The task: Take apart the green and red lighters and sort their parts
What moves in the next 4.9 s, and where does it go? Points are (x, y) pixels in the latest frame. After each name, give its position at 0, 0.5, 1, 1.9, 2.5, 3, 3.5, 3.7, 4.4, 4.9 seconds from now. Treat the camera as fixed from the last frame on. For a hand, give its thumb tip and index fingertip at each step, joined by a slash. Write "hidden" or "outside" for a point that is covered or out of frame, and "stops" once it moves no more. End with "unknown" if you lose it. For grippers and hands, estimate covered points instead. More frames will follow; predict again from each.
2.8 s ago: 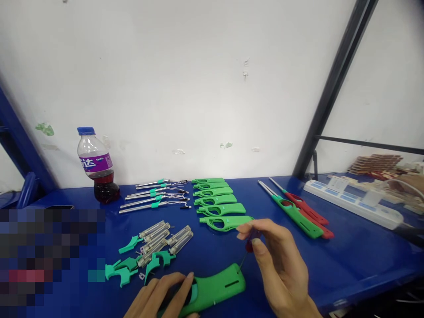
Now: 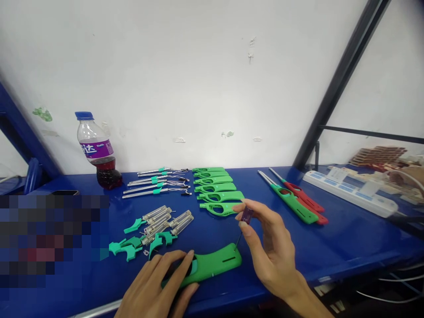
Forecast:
right hand: (243, 226)/(244, 204) (239, 232)/(243, 215) (241, 230)/(246, 209) (241, 228)/(249, 207) (239, 230)/(247, 208) (238, 232)/(246, 211) (239, 231)/(248, 208) (242, 227)/(245, 199) (239, 231)/(249, 209) (242, 230)/(251, 206)

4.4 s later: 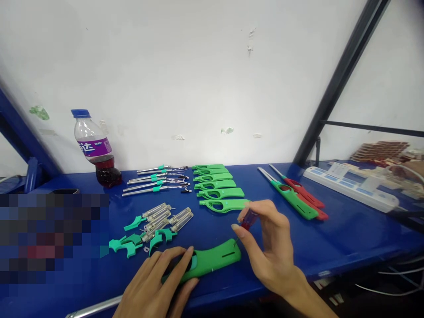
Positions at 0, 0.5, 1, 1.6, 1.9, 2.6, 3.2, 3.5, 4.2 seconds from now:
small purple-handled screwdriver: (247, 223) (248, 219) (246, 215) (243, 223) (243, 224) (254, 219) (238, 245) (233, 249) (236, 249)
right hand: (239, 228)/(248, 206) (242, 227)/(250, 202) (243, 227)/(249, 199) (240, 230)/(245, 209) (240, 229)/(244, 210) (243, 221)/(234, 210) (232, 235)/(237, 251) (233, 243)/(233, 251) (235, 243)/(235, 251)

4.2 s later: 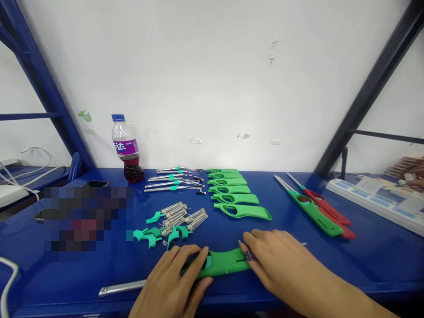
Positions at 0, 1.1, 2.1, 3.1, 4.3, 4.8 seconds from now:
small purple-handled screwdriver: (250, 255) (249, 256) (248, 257) (251, 259) (237, 243) (282, 275)
green lighter cover shell: (223, 262) (224, 262) (224, 262) (224, 263) (227, 272) (256, 284)
teal lighter trigger: (209, 261) (210, 262) (209, 262) (209, 263) (212, 268) (242, 286)
metal lighter nozzle tube with wires: (132, 285) (133, 285) (132, 285) (133, 286) (132, 288) (149, 283)
left hand: (202, 274)/(208, 249) (202, 275)/(208, 249) (202, 275)/(208, 249) (202, 275)/(209, 249) (206, 284)/(211, 255) unknown
right hand: (249, 248)/(249, 256) (252, 250)/(248, 255) (254, 253)/(246, 254) (257, 253)/(246, 257) (218, 259)/(229, 257) (265, 308)/(272, 294)

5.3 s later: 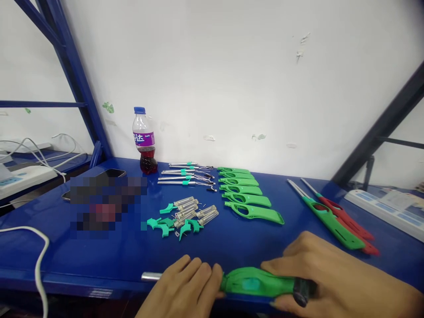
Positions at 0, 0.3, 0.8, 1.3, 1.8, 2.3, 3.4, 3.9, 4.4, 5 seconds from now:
small purple-handled screwdriver: (303, 291) (290, 274) (267, 278) (248, 278) (250, 277) (283, 247) (297, 281) (297, 274) (294, 271) (295, 267)
green lighter cover shell: (266, 282) (259, 260) (256, 268) (243, 267) (242, 266) (270, 235) (291, 242) stops
green lighter base shell: (266, 293) (260, 268) hidden hidden hidden (256, 270) (260, 269) (254, 268) (260, 272) (262, 272)
teal lighter trigger: (250, 284) (247, 261) (247, 267) (239, 267) (238, 265) (239, 268) (244, 266) (233, 240) (227, 233) (227, 233)
clear lighter fuel tank: hidden hidden hidden hidden hidden (264, 263) (268, 264) (269, 263) (270, 260) (269, 255)
metal lighter nozzle tube with wires: (155, 277) (207, 260) (192, 262) (156, 263) (156, 263) (156, 263) (168, 265) (210, 260) (182, 262) (182, 263)
left hand: (208, 288)/(219, 272) (198, 263)/(207, 257) (199, 263)/(214, 247) (204, 262)/(216, 256) (204, 262)/(214, 260) (204, 262)/(215, 257) (222, 252)/(229, 263) (215, 236)/(217, 238) (240, 252)/(248, 262) (234, 255)/(244, 271)
right hand: (276, 301)/(283, 302) (281, 261)/(253, 250) (246, 293)/(240, 254) (226, 278)/(236, 267) (229, 269)/(238, 264) (253, 234)/(262, 236) (269, 264)/(257, 259) (265, 263)/(259, 259) (268, 260)/(262, 261) (283, 258)/(265, 249)

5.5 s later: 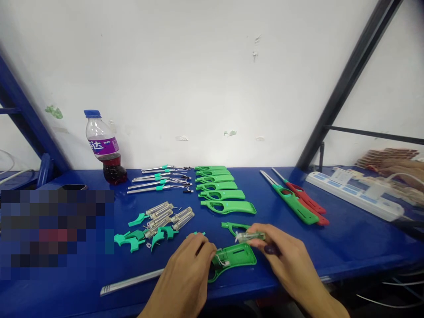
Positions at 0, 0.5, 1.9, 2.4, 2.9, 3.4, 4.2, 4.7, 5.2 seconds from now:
small purple-handled screwdriver: (272, 250) (267, 267) (240, 235) (262, 279) (263, 280) (263, 279) (268, 275) (296, 253) (302, 243)
green lighter cover shell: (252, 229) (252, 229) (252, 229) (252, 229) (252, 229) (252, 229) (252, 229) (260, 234) (263, 228)
green lighter base shell: (227, 260) (235, 266) (228, 265) (228, 263) (227, 265) (227, 262) (233, 256) (236, 256) (238, 250)
clear lighter fuel tank: (250, 237) (241, 251) (210, 226) stops
metal lighter nozzle tube with wires: (147, 276) (149, 276) (179, 265) (177, 263) (163, 244) (172, 185) (168, 190) (168, 190) (155, 192)
left hand: (204, 250)/(216, 260) (220, 264)/(225, 263) (177, 260)/(192, 245) (165, 273)/(193, 258) (150, 258)/(193, 241) (174, 183)/(172, 180) (171, 194)/(170, 187) (175, 191)/(173, 186) (240, 295)/(240, 261)
right hand: (258, 236)/(249, 234) (249, 252)/(240, 247) (233, 229)/(215, 221) (258, 266)/(229, 253) (255, 266)/(228, 254) (246, 265)/(228, 254) (249, 263)/(235, 250) (275, 243)/(264, 231) (279, 236)/(272, 226)

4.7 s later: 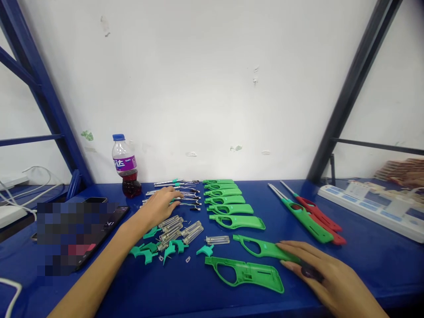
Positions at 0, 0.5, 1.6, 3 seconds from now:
small purple-handled screwdriver: (311, 273) (316, 261) (314, 279) (313, 220)
green lighter cover shell: (270, 250) (273, 244) (263, 262) (247, 234)
green lighter base shell: (247, 274) (249, 267) (262, 273) (246, 241)
clear lighter fuel tank: (217, 240) (217, 240) (215, 238) (200, 230)
metal lighter nozzle tube with wires: (179, 203) (168, 205) stops
left hand: (185, 204)/(184, 199) (253, 316)/(251, 278) (201, 266)/(224, 239) (205, 262)/(207, 239)
right hand: (287, 261)/(276, 247) (291, 253)/(283, 242) (282, 268)/(274, 259) (295, 214)/(299, 210)

